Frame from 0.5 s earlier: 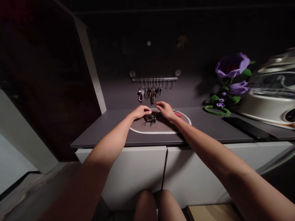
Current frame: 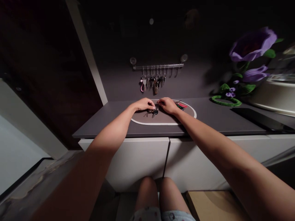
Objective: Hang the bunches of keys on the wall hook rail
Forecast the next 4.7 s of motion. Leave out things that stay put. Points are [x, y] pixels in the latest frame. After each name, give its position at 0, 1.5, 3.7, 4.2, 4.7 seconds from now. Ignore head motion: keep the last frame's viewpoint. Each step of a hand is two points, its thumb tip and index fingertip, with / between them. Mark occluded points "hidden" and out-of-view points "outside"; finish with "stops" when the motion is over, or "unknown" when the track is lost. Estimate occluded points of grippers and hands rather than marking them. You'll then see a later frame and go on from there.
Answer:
key bunch with dark fob: [153, 112] [152, 101] [169, 84] stops
left hand: [155, 109]/[155, 109] [152, 92]/[152, 92] [159, 97]/[157, 98] stops
right hand: [159, 103]/[157, 103] [155, 97]/[154, 97] [171, 71]/[170, 74] [170, 74]/[169, 76] [172, 78]/[172, 76]

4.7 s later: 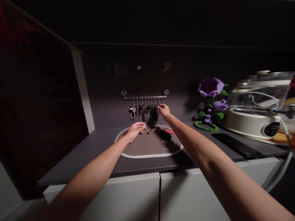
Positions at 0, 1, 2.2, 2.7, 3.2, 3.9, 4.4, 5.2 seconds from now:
key bunch with black and red fobs: [163, 134] [160, 131] [155, 134] [154, 134] [153, 131] [159, 117] [160, 110] [159, 112]
right hand: [157, 107]/[158, 105] [159, 129]/[160, 130] [154, 126]/[154, 127] [153, 124]/[153, 124] [153, 124]/[154, 125] [160, 107]/[161, 110] [162, 100]/[162, 104] [161, 103]/[161, 106]

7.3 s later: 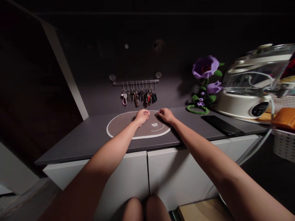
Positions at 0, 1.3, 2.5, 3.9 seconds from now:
key bunch with red tag: [158, 114] [159, 94] [157, 94] [154, 93]
left hand: [150, 114]/[150, 113] [151, 113]/[151, 114] [151, 112]/[150, 109] [127, 106]/[119, 99]
right hand: [158, 114]/[158, 115] [159, 89]/[160, 91] [160, 92]/[159, 92] [154, 100]/[158, 94]

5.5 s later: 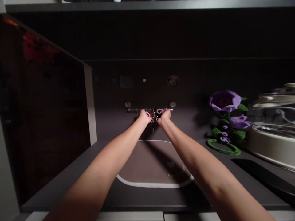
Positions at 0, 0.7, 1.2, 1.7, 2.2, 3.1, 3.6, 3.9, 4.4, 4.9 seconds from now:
key bunch with pink loop: hidden [139, 135] [132, 148] hidden hidden hidden hidden [125, 153] stops
key bunch with brown strap: hidden [149, 145] [141, 157] [141, 157] [141, 157] [141, 157] [141, 157] [141, 157] hidden hidden
key bunch with black and red fobs: [157, 115] [155, 137] [169, 157] [161, 156] [158, 151] [162, 151] stops
key bunch with red tag: hidden [158, 131] [166, 172] [165, 169] hidden hidden hidden [170, 146] stops
right hand: [167, 108]/[163, 107] [157, 123]/[156, 123] [169, 149]/[167, 145] [163, 163]/[159, 151] [161, 150]/[158, 147] [160, 134]/[163, 155] [162, 139]/[164, 160] [145, 134]/[145, 145] [138, 138]/[137, 139] [138, 143]/[137, 144]

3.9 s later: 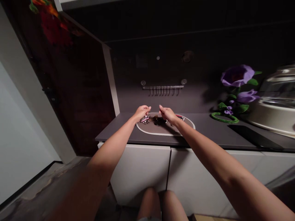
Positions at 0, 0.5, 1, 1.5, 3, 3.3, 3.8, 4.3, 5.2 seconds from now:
key bunch with pink loop: [145, 118] [145, 118] [145, 118] [145, 120] [146, 114] [148, 114] [152, 107] [151, 98] [151, 101]
left hand: [152, 107]/[149, 111] [148, 112]/[149, 113] [149, 116]/[149, 117] [147, 112]/[147, 115] [146, 107]/[147, 108] [147, 107]/[147, 110] [147, 109]/[148, 112] stops
right hand: [160, 105]/[160, 113] [154, 110]/[152, 111] [153, 114]/[152, 115] [153, 115]/[151, 115] [151, 110]/[150, 111] [152, 107]/[152, 108] [153, 99]/[154, 102] [152, 91]/[153, 94] [152, 96]/[152, 97]

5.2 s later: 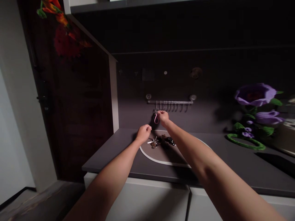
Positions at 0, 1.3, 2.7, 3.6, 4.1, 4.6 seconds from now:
key bunch with brown strap: hidden hidden [154, 135] [160, 133] [162, 131] [164, 119]
left hand: [150, 128]/[152, 131] [157, 140]/[156, 139] [150, 127]/[148, 127] [154, 131]/[152, 132] [157, 133]/[155, 134] [154, 132]/[154, 135]
right hand: [157, 111]/[156, 113] [159, 136]/[157, 137] [155, 135]/[155, 136] [161, 127]/[162, 128] [164, 123]/[164, 125] [163, 108]/[164, 111]

